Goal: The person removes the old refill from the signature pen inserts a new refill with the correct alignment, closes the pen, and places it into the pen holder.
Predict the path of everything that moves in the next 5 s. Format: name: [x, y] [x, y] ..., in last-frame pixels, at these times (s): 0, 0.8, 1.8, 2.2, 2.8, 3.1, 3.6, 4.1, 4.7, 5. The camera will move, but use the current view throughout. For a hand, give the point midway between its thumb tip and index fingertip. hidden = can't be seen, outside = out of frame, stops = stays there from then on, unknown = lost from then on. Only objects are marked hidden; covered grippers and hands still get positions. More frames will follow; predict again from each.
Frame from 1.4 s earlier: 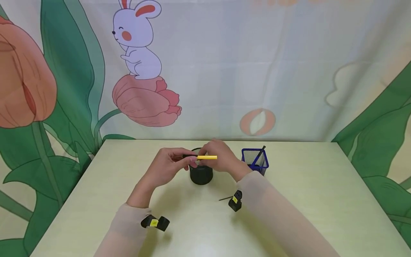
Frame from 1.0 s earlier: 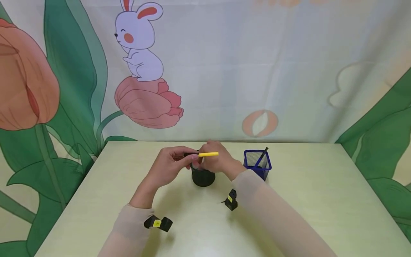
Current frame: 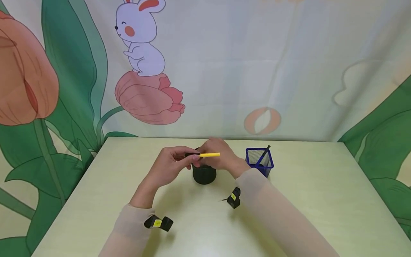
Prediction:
yellow pen barrel: [205, 155] [206, 160] [210, 162] [210, 162] [212, 162] [213, 162] [213, 163] [216, 165] [219, 167] [218, 168]
thin pen refill: hidden [204, 153] [223, 148] [227, 150] [234, 150] [237, 152] [239, 158] [243, 162] [247, 162] [248, 164]
left hand: [195, 154] [197, 159] [201, 160] [201, 161] [203, 161] [204, 161] [204, 162] [207, 163] stops
right hand: [194, 158] [201, 146] [214, 136] [218, 138] [226, 138] [228, 142] [229, 151] [233, 162] [237, 158] [238, 162]

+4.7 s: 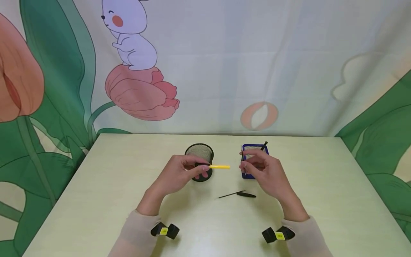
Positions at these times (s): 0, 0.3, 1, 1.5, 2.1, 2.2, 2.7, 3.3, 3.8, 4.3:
yellow pen barrel: [215, 166] [214, 167] [213, 165] [213, 166] [216, 169] [216, 169] [217, 169] [219, 171] stops
thin pen refill: [243, 161] [244, 163] [244, 173] [244, 172] [242, 173] [242, 173] [241, 173] [239, 173] stops
left hand: [204, 164] [204, 164] [202, 163] [203, 163] [206, 165] [206, 165] [207, 167] [209, 168] stops
right hand: [233, 157] [234, 160] [236, 171] [237, 170] [234, 170] [234, 170] [233, 169] [232, 168] stops

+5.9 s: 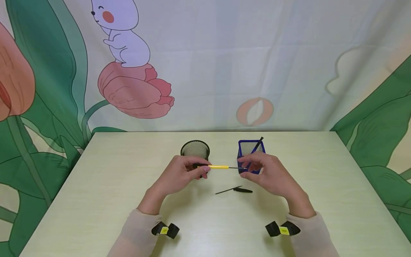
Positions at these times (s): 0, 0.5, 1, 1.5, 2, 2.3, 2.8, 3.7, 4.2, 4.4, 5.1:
black pen grip section: [243, 190] [243, 190] [243, 190] [243, 190] [241, 191] [242, 191] [243, 184] [251, 171] [250, 170] [249, 170] [244, 170]
right hand: [231, 165] [236, 175] [238, 184] [238, 185] [237, 186] [238, 186] [239, 180] [248, 169] [247, 169] [246, 168] [241, 167]

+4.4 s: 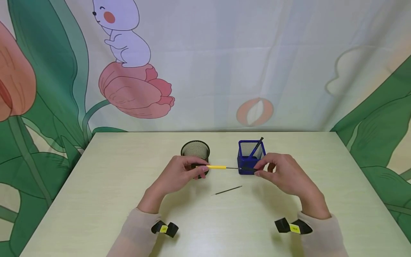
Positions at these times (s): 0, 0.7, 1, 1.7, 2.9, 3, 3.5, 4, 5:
black pen grip section: [250, 169] [244, 169] [241, 169] [239, 171] [238, 166] [238, 166] [239, 166] [237, 167] [237, 164]
right hand: [246, 168] [242, 166] [238, 167] [235, 168] [234, 162] stops

